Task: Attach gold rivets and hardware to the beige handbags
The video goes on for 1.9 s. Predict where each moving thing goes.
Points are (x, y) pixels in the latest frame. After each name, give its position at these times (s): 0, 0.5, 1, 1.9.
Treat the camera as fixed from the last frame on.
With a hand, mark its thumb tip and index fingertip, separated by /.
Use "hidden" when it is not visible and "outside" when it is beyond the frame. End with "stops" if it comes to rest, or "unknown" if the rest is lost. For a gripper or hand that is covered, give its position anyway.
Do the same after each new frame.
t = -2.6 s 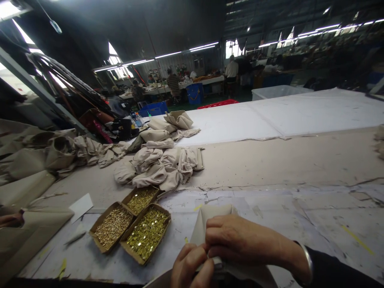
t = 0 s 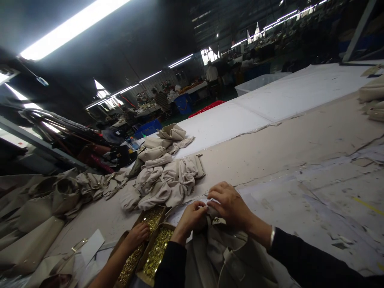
beige handbag: (223, 253) (213, 246) (215, 251) (218, 249)
left hand: (207, 208)/(206, 209) (190, 220)/(187, 223) (156, 207)/(157, 220) (187, 233)/(195, 233)
right hand: (209, 204)/(208, 204) (230, 241)/(236, 250) (224, 215)/(214, 220) (222, 217)/(197, 213)

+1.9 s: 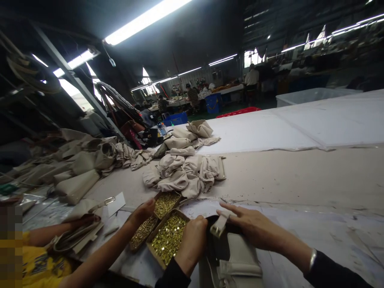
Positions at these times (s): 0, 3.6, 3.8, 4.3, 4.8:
beige handbag: (231, 256) (242, 248) (243, 251) (249, 261) (252, 259)
right hand: (243, 227)/(218, 211) (213, 263)/(215, 260) (231, 241)/(228, 243) (238, 242)/(235, 245) (240, 241)/(238, 241)

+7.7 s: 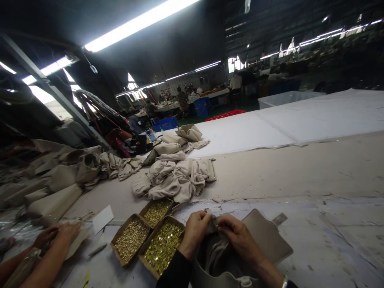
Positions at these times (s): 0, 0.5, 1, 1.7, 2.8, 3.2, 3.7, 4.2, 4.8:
beige handbag: (231, 256) (236, 253) (238, 251) (238, 251) (240, 249) (236, 257) (230, 261) (230, 262) (229, 259)
left hand: (210, 215)/(209, 223) (212, 216)/(213, 225) (211, 215)/(212, 225) (215, 218)/(218, 226) (216, 219)/(218, 229) (213, 219)/(214, 228) (217, 231)/(215, 226) (216, 225)/(211, 225) (216, 226)/(213, 224)
right hand: (220, 228)/(219, 231) (219, 228)/(217, 232) (217, 228)/(215, 230) (220, 228)/(220, 228) (220, 228)/(224, 229) (219, 229)/(220, 227) (218, 229)/(216, 225) (213, 224)/(213, 224) (215, 224)/(217, 222)

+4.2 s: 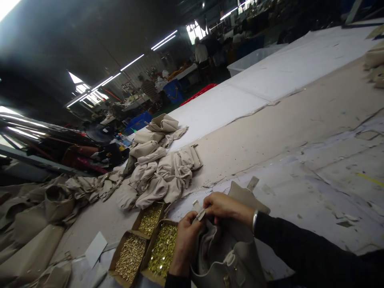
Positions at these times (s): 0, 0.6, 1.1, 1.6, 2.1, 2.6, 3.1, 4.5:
left hand: (207, 218)/(203, 217) (208, 217)/(206, 214) (207, 216)/(205, 214) (210, 213)/(208, 213) (209, 211)/(207, 217) (208, 212)/(205, 217) (206, 214)/(213, 215) (207, 213)/(213, 212)
right hand: (205, 216)/(205, 216) (208, 214)/(210, 211) (204, 212)/(211, 210) (212, 217)/(210, 211) (211, 215)/(211, 211) (213, 216)/(212, 211) (210, 220)/(208, 215) (210, 218)/(212, 213)

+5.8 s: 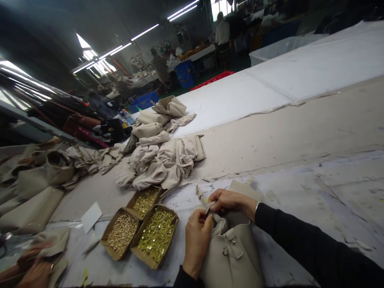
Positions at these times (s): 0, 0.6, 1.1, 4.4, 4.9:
small gold rivet: hidden hidden hidden (132, 242) (120, 240)
right hand: (213, 212)/(213, 209) (213, 212)/(212, 210) (213, 214)/(213, 214) (135, 242)/(134, 244) (124, 241)/(121, 244)

